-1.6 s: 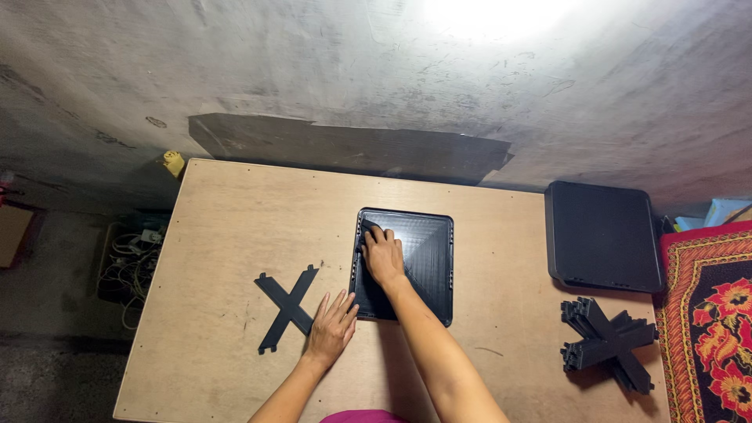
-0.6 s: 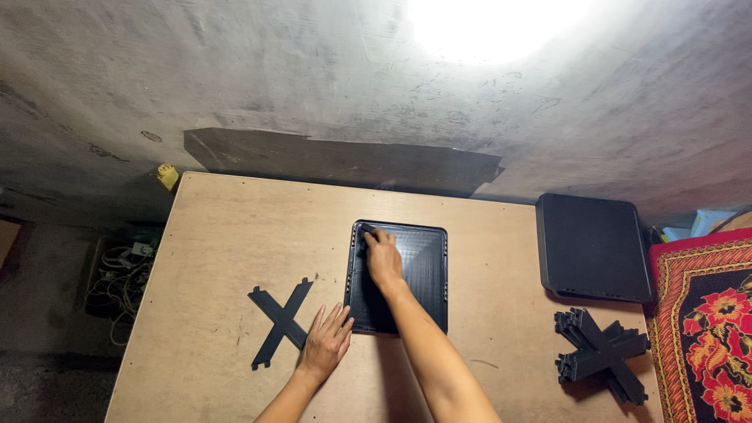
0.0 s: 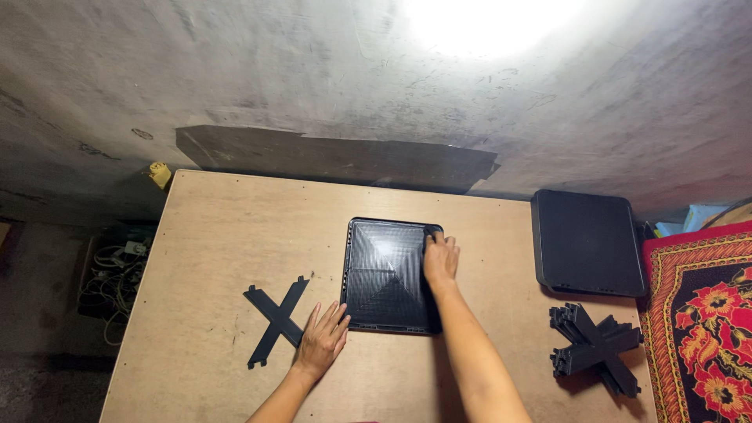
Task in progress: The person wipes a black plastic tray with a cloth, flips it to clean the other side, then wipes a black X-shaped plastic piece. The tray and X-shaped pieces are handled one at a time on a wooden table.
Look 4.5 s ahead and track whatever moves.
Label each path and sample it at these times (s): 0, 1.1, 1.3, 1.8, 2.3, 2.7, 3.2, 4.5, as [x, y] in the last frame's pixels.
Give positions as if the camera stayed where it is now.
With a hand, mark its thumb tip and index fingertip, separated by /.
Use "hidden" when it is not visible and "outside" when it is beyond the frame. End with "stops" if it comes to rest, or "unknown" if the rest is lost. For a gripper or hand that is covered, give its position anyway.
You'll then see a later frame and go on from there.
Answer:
black square plastic tray: [392, 276] [392, 276] [392, 276] [392, 276] [399, 274] [422, 256] [398, 252] [393, 265]
small black cloth: [430, 235] [421, 235] [434, 241] [477, 272] [474, 283] stops
left hand: [345, 332]/[348, 317] [348, 334]/[351, 318] [348, 336]/[351, 319] [358, 335]/[358, 317] [374, 335]/[374, 323] [377, 289]/[380, 281] [333, 288]/[336, 278] [275, 332]/[256, 316]
right hand: [431, 246]/[429, 236] [418, 248]/[421, 229] [437, 248]/[436, 231] [478, 285]/[479, 269] [449, 307]/[448, 289] [513, 271]/[503, 252] [456, 284]/[453, 275] [294, 350]/[297, 325]

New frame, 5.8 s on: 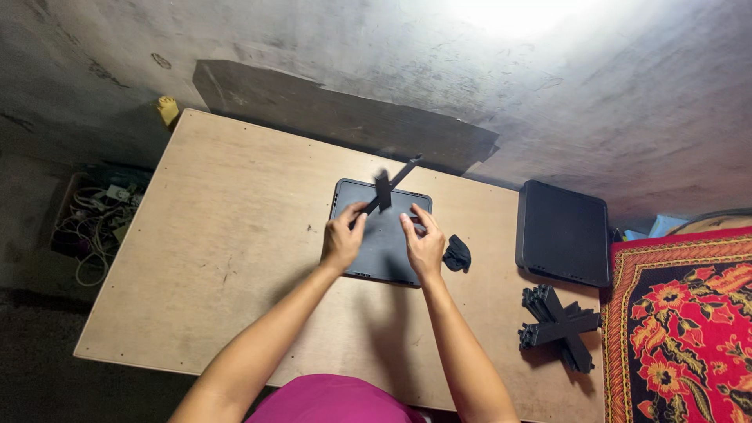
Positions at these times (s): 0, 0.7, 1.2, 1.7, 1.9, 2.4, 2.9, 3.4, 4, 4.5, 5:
black X-shaped plastic piece: [383, 192] [416, 172] [406, 177] [410, 175] [413, 179] stops
black X-shaped plastic piece: [565, 328] [565, 328] [565, 328] [565, 328] [565, 328] [565, 328] [565, 328] [565, 328] [575, 346] [572, 333] [465, 282]
left hand: [364, 214]/[364, 204] [373, 192]/[364, 170] [376, 213]/[370, 185] [380, 216]/[378, 188] [382, 217]/[379, 188] [385, 224]/[378, 194] [389, 279]/[382, 252] [465, 315]/[459, 287] [545, 353]/[540, 320] [553, 349]/[540, 320] [446, 301]/[443, 292]
right hand: [400, 217]/[413, 203] [421, 181]/[420, 178] [411, 188]/[409, 186] [414, 191]/[414, 188] [422, 200]/[422, 193] [425, 210]/[432, 197] [422, 277]/[432, 258] [499, 315]/[509, 296] [588, 368]/[586, 331] [585, 351]/[597, 325] [491, 305]/[500, 278]

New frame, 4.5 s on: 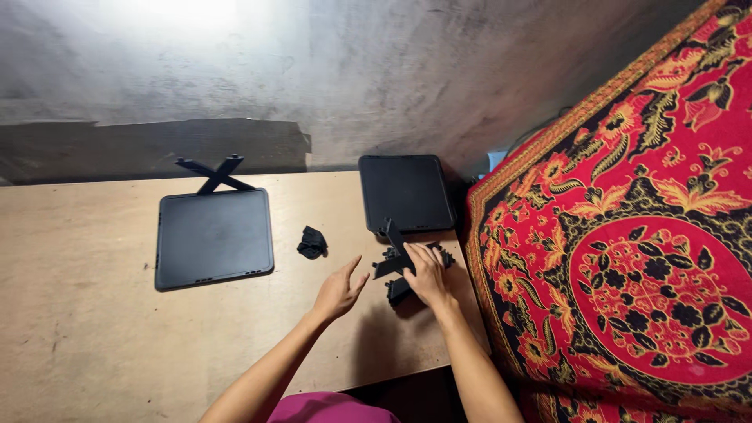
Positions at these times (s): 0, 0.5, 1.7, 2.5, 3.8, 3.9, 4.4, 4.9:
small black cloth: [311, 243] hidden [237, 235] [254, 252] [308, 212] [309, 205] [301, 224] [268, 240]
black X-shaped plastic piece: [402, 260] [310, 249] [303, 230] [319, 235] [305, 244] [306, 243] [320, 237] [326, 225]
left hand: [366, 274]/[357, 255] [271, 267]/[273, 262] [236, 247]/[247, 242] [256, 258]/[268, 255] [234, 269]/[246, 265] [235, 268]/[247, 264] [253, 258]/[264, 253] [268, 246]/[279, 241]
right hand: [406, 269]/[406, 244] [303, 255]/[303, 230] [244, 254]/[234, 236] [264, 273]/[257, 249] [311, 218]/[312, 211] [310, 214]/[311, 207] [307, 233]/[299, 221] [275, 250]/[268, 240]

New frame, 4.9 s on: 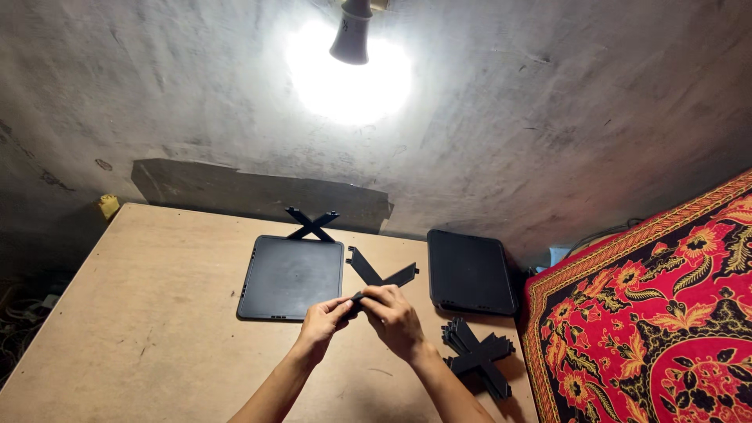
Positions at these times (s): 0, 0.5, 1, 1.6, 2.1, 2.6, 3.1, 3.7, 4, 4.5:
small black cloth: [361, 300] [425, 259] [386, 282] [369, 288] [426, 262] [377, 279] [403, 256] [406, 264] [408, 258] [404, 267]
right hand: [366, 310]/[363, 300] [428, 264]/[426, 252] [391, 288]/[385, 278] [375, 298]/[369, 286] [430, 265]/[427, 255] [384, 289]/[376, 280] [406, 271]/[405, 259] [410, 274]/[406, 263] [412, 272]/[411, 261] [407, 276]/[404, 267]

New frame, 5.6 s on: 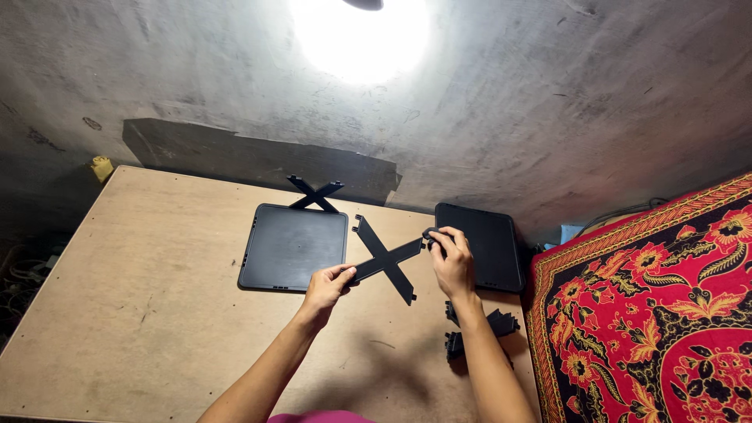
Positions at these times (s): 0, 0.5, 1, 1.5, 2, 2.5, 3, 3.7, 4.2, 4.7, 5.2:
small black cloth: [430, 236] [384, 259] [415, 241] [404, 253] [388, 255] [432, 245] [371, 265] [393, 254] [431, 248] [372, 261] [435, 237]
right hand: [434, 244]/[432, 233] [389, 272]/[382, 257] [421, 252]/[417, 237] [409, 261]/[404, 249] [394, 271]/[387, 257] [437, 250]/[434, 239] [382, 275]/[376, 266] [393, 268]/[393, 260] [429, 250]/[429, 245] [379, 276]/[373, 265] [437, 241]/[435, 231]

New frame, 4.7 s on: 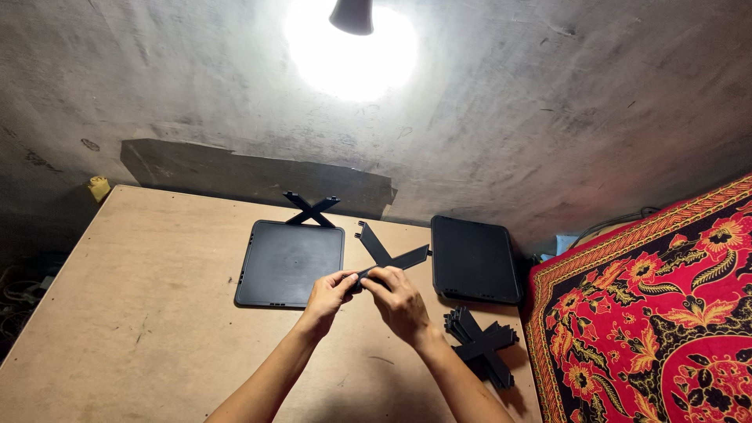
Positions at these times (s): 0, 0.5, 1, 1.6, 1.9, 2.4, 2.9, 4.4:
small black cloth: [365, 277] [429, 250] [379, 269] [414, 253] [378, 271] [422, 246] [394, 257] [385, 260]
right hand: [373, 291]/[367, 281] [431, 255]/[429, 244] [382, 280]/[376, 270] [416, 266]/[413, 254] [381, 284]/[376, 273] [425, 255]/[422, 243] [397, 269]/[390, 258] [388, 276]/[385, 265]

